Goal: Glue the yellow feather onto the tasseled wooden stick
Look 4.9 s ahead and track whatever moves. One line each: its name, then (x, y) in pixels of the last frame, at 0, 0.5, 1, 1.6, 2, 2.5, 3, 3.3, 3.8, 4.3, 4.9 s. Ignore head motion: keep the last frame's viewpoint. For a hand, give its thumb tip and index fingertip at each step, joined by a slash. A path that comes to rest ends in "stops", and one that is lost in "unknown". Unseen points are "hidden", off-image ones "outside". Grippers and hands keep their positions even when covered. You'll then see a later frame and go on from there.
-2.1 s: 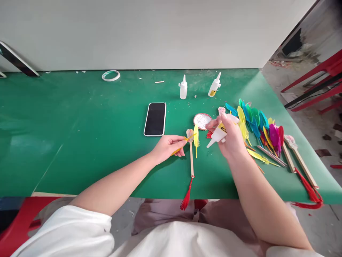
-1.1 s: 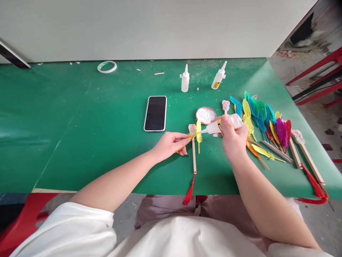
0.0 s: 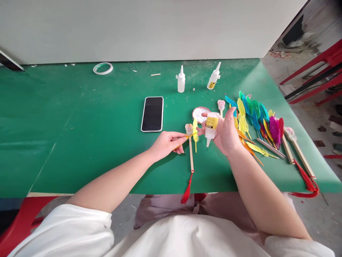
white glue bottle with yellow label: (212, 126) (208, 131) (208, 133) (208, 135) (208, 135) (220, 125) (228, 122) (225, 122) (224, 122) stops
orange-yellow feather: (182, 142) (182, 142) (182, 142) (182, 142) (182, 142) (183, 141) (191, 137) stops
left hand: (188, 139)/(190, 138) (188, 138)/(189, 137) (188, 138)/(189, 137) (188, 139)/(189, 137) (188, 139)/(189, 137) (188, 138)/(190, 137) (195, 139)/(197, 136) stops
right hand: (235, 106)/(203, 116) (224, 110)/(197, 125) (216, 114)/(199, 129) (211, 116)/(199, 131) (211, 117)/(199, 132) (215, 113)/(207, 116) (238, 110)/(221, 118) (232, 114)/(219, 120) (230, 114)/(218, 119) stops

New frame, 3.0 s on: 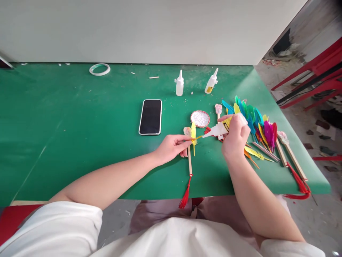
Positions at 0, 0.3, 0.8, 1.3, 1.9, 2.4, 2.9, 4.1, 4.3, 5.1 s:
white glue bottle with yellow label: (227, 126) (224, 127) (222, 127) (221, 127) (221, 127) (221, 126) (223, 126) (218, 130) (215, 131) (222, 127)
right hand: (236, 115)/(219, 122) (230, 119)/(218, 124) (229, 119)/(216, 124) (226, 119)/(215, 123) (226, 119)/(215, 124) (226, 118)/(216, 123) (227, 119)/(217, 123) (214, 126)/(212, 127) (210, 129)/(208, 129) (225, 119)/(217, 123)

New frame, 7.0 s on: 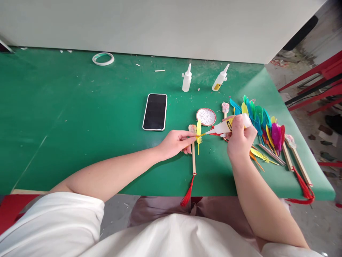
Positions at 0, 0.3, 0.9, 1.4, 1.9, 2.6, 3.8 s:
white glue bottle with yellow label: (230, 125) (230, 125) (230, 125) (225, 129) (232, 128) (227, 129) (244, 122)
right hand: (237, 116)/(225, 124) (237, 116)/(226, 123) (237, 115)/(225, 123) (223, 126)/(218, 127) (231, 122)/(225, 123) (222, 126)/(220, 127) (259, 113)/(237, 120)

